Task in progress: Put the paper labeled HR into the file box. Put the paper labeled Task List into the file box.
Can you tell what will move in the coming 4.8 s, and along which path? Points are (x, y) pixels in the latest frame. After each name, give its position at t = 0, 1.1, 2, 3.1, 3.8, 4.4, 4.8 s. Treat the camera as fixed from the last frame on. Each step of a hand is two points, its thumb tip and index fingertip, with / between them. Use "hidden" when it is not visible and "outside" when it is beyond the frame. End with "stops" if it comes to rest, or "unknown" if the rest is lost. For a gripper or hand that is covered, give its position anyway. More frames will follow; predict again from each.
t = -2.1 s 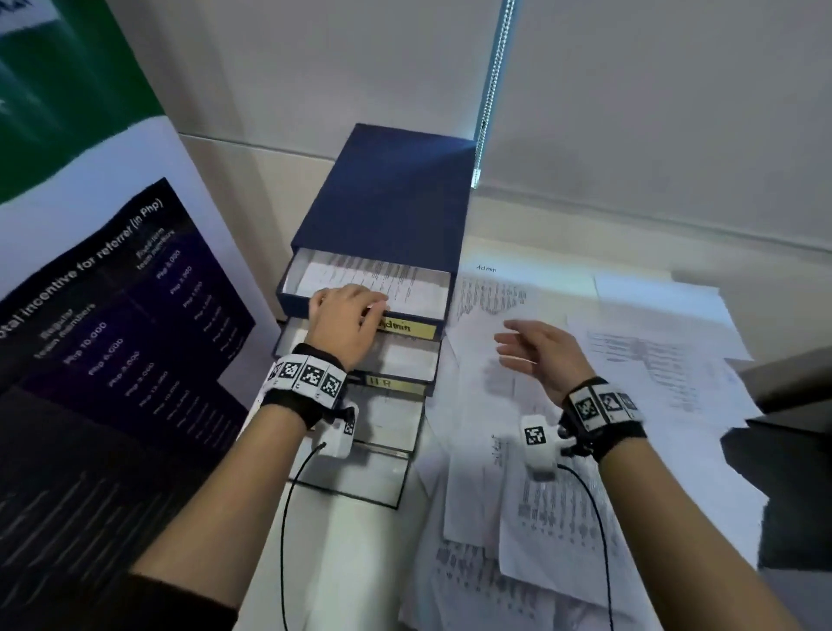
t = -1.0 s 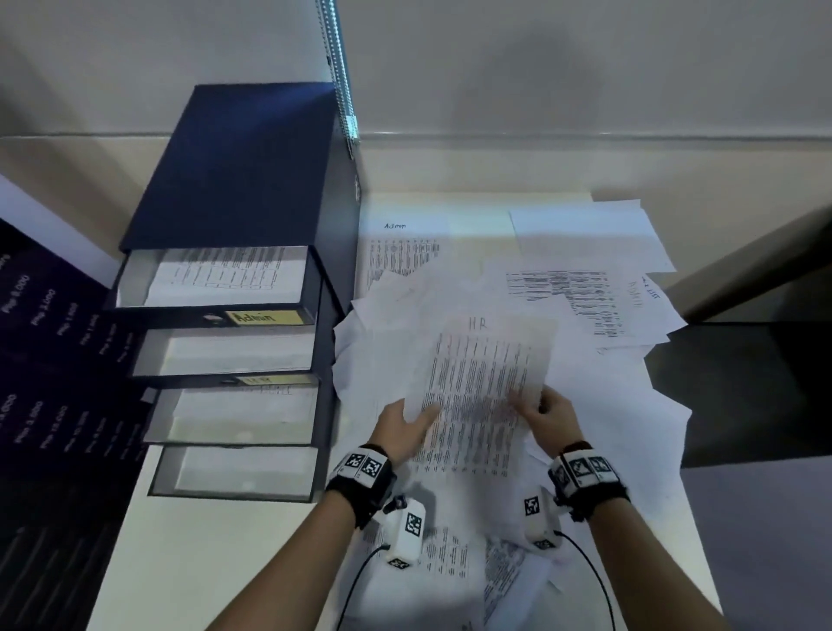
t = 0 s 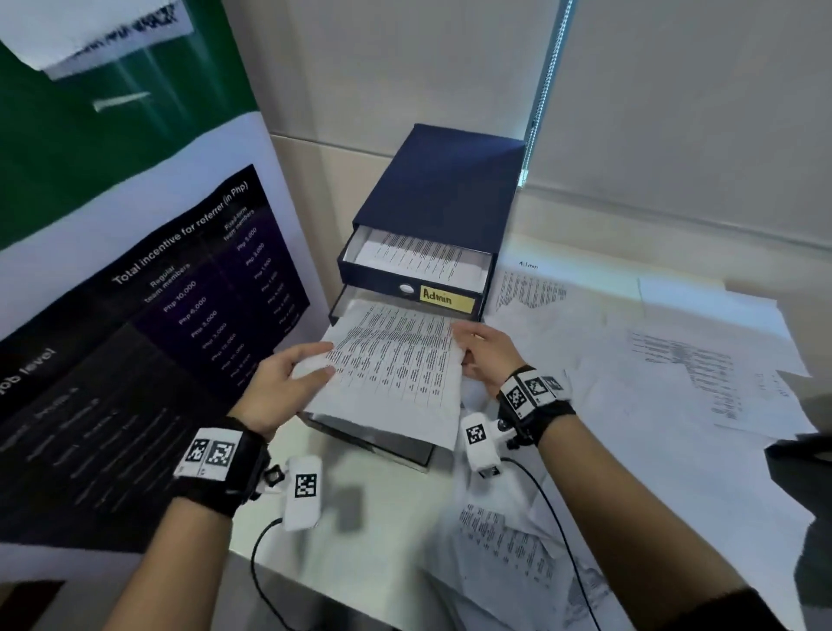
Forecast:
printed sheet labeled HR: (390, 367) (404, 317) stops
printed sheets labeled Task List: hidden hidden hidden (608, 507) (601, 532) (601, 565) (649, 524)
left hand: (334, 367)/(334, 347) (528, 390)/(537, 388) (590, 409)/(585, 407) (547, 467)/(531, 438) (540, 403)/(527, 410) (575, 494)/(577, 476) (603, 514)/(596, 505)
right hand: (454, 334)/(448, 330) (648, 476)/(696, 461) (573, 493)/(608, 403) (675, 479)/(675, 488) (682, 502)/(680, 518) (648, 518)/(645, 515) (717, 520)/(709, 520)

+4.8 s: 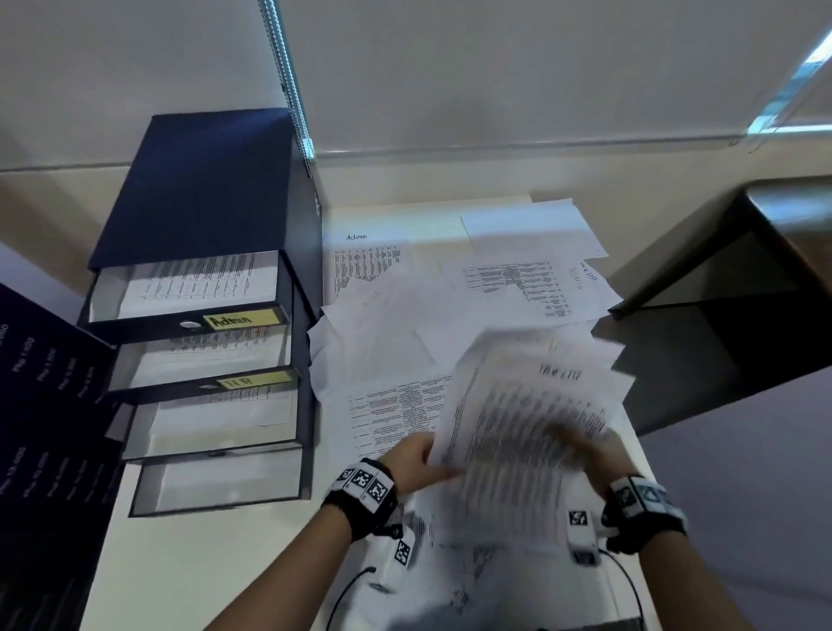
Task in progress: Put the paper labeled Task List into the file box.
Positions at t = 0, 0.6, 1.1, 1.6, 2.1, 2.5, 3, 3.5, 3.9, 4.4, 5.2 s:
printed sheets labeled Task List: (520, 442) (469, 321) (321, 408) (197, 592) (184, 488) (187, 440) (191, 413) (218, 409) stops
printed sheet labeled HR: (400, 414) (400, 414) (400, 414) (400, 414) (400, 414) (400, 414) (400, 414) (425, 453) (439, 448) (415, 400) (195, 437)
left hand: (466, 467)/(464, 457) (411, 338)/(395, 317) (225, 357)/(246, 353) (127, 557)/(99, 516) (111, 512)/(107, 482) (150, 476)/(148, 455) (172, 423)/(159, 421) (282, 416)/(307, 420) (391, 428)/(394, 390) (383, 372)/(372, 368) (128, 487)/(119, 454)
right hand: (550, 428)/(554, 423) (497, 338)/(511, 307) (377, 338)/(397, 290) (253, 494)/(271, 494) (241, 481)/(289, 463) (261, 432)/(275, 433) (267, 409)/(264, 415) (450, 433)/(460, 384) (468, 435)/(479, 388) (467, 306)/(484, 262) (252, 358)/(248, 349)

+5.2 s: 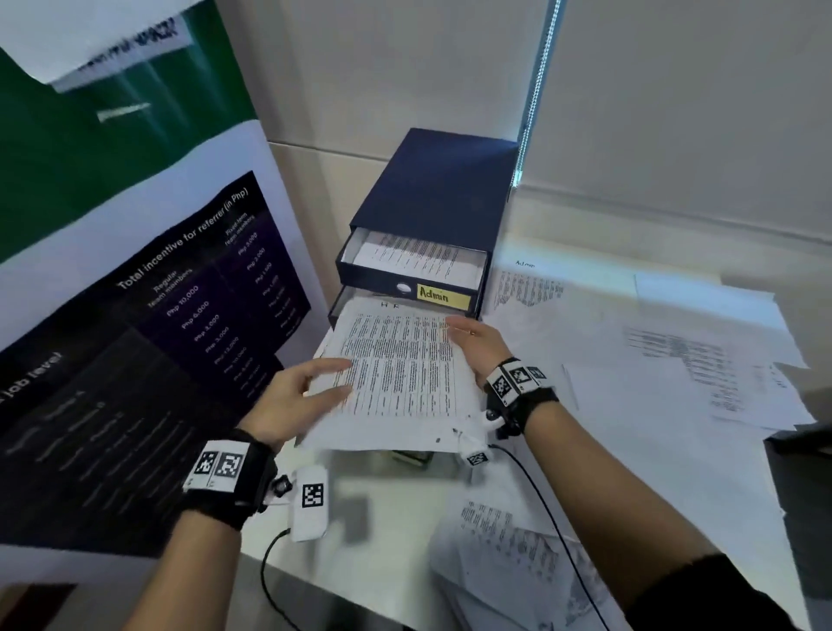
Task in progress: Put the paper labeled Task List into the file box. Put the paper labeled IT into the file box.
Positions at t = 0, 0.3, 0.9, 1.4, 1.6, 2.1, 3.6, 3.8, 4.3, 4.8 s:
printed sheet labeled HR: (397, 371) (397, 334) (407, 317) stops
single printed sheet labeled Task List: hidden hidden hidden (574, 458) (584, 464) (586, 479) (366, 436) (377, 407) (388, 366) (388, 370)
left hand: (352, 385)/(352, 359) (349, 325)/(352, 312) (416, 327)/(408, 340) (536, 394)/(530, 380) (550, 423)/(533, 421) (590, 452)/(557, 448) (315, 410)/(303, 381) (321, 408)/(324, 381) (399, 390)/(401, 397) (499, 391)/(478, 406)
right hand: (450, 329)/(445, 321) (435, 374)/(429, 365) (494, 344)/(489, 340) (610, 462)/(667, 442) (598, 488)/(641, 442) (574, 540)/(598, 450) (426, 400)/(419, 388) (421, 393)/(432, 394) (419, 393)/(415, 384) (589, 470)/(623, 427)

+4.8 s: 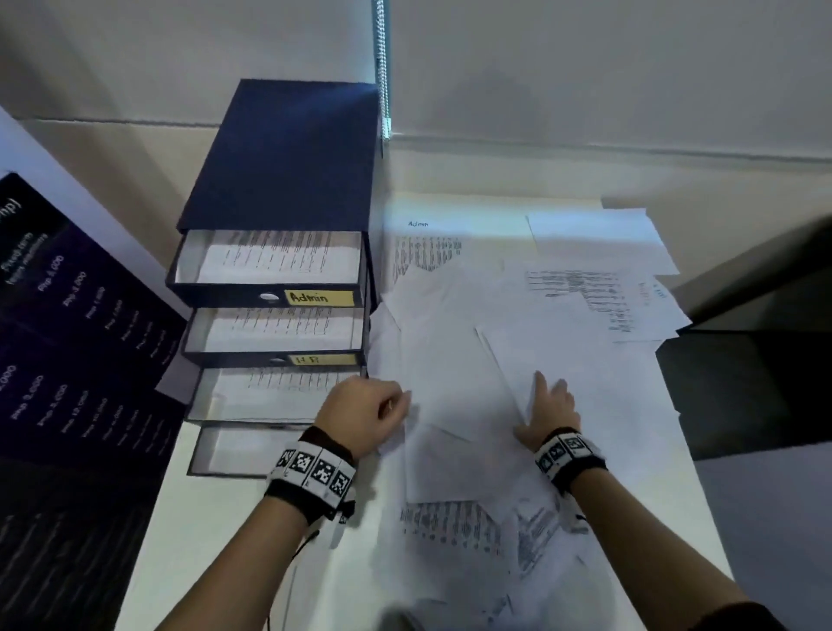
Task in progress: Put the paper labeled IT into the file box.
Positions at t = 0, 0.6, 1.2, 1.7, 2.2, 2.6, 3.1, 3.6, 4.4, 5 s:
printed sheets labeled IT: hidden (525, 333) (504, 424) (493, 456) (507, 469) (498, 480) (531, 345) (524, 355) (275, 448) (239, 547)
left hand: (407, 393)/(389, 416) (459, 337)/(473, 351) (464, 432)/(459, 438) (460, 398)/(457, 410) (465, 397)/(462, 387) (470, 381)/(462, 394) (500, 330)/(490, 313) (481, 330)/(480, 313) (157, 492)/(183, 452) (113, 558)/(154, 523)
right hand: (516, 430)/(540, 378) (586, 324)/(575, 340) (540, 430)/(579, 408) (546, 470)/(558, 473) (560, 470)/(570, 455) (552, 429)/(554, 431) (609, 343)/(626, 311) (552, 375)/(563, 341) (311, 475)/(294, 453) (282, 580)/(267, 564)

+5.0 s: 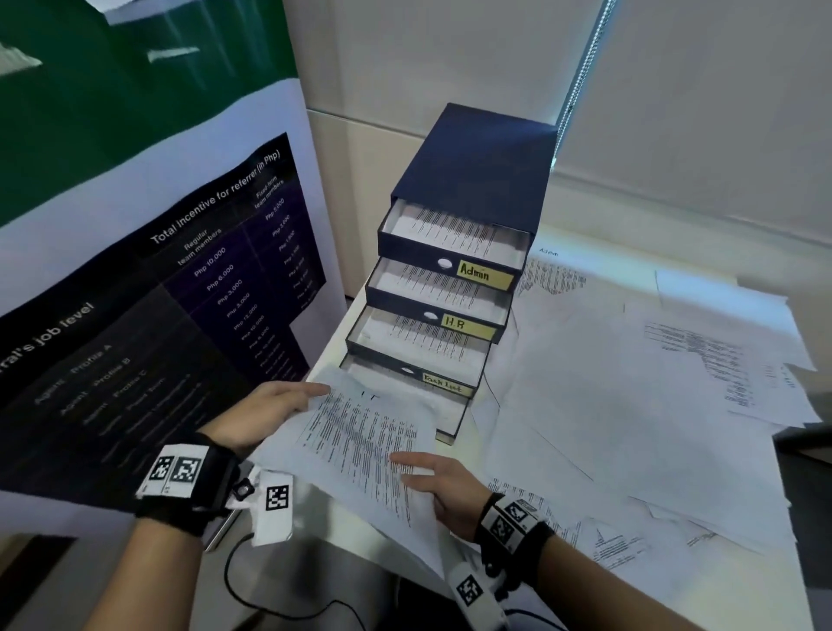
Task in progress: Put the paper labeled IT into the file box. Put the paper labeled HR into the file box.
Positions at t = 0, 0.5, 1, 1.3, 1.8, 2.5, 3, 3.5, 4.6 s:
printed sheets labeled IT: (358, 453) (389, 407) (395, 384) (425, 385) stops
printed sheet labeled HR: hidden hidden hidden hidden hidden (625, 358) (577, 420) (467, 368) (445, 296)
left hand: (300, 409)/(326, 398) (333, 407)/(337, 386) (414, 410)/(407, 424) (463, 411)/(460, 422) (547, 390)/(528, 375) (655, 342)/(625, 321) (555, 349)/(564, 346) (422, 282)/(404, 254) (484, 315)/(462, 314)
right hand: (404, 480)/(393, 464) (422, 441)/(424, 437) (438, 419)/(430, 409) (596, 422)/(597, 419) (604, 417)/(642, 406) (649, 408)/(619, 396) (635, 396)/(648, 389) (536, 331)/(528, 310) (534, 315)/(525, 317)

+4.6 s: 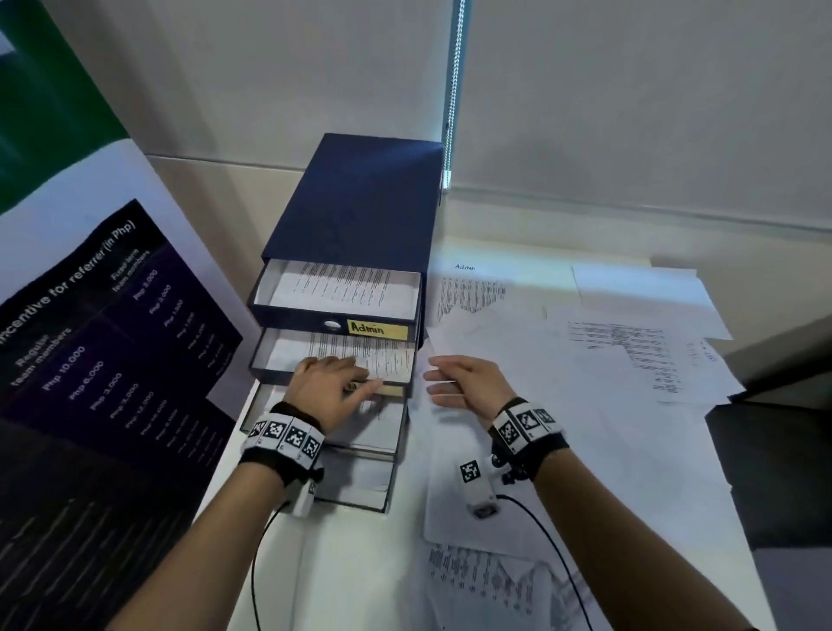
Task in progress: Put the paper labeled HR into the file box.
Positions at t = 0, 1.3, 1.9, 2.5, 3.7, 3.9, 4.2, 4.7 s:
printed sheet labeled Admin: hidden (497, 361) (498, 434) (519, 432) (518, 446) (518, 447) (520, 453) hidden
printed sheet labeled HR: hidden hidden (643, 568) (643, 568) (643, 568) (656, 608) (626, 600) (651, 411)
printed sheet labeled HR: hidden hidden hidden hidden (472, 396) (472, 396) (472, 396) (497, 412)
left hand: (380, 381)/(369, 372) (534, 372)/(529, 395) (458, 473)/(435, 457) (476, 411)/(467, 401) (462, 459)/(447, 390) (477, 465)/(448, 424) (489, 467)/(463, 447) (461, 414)/(433, 405)
right hand: (439, 365)/(431, 366) (538, 451)/(525, 434) (567, 493)/(611, 471) (548, 458)/(579, 439) (608, 541)/(622, 525) (563, 566)/(566, 539) (560, 562)/(569, 564) (625, 443)/(629, 452)

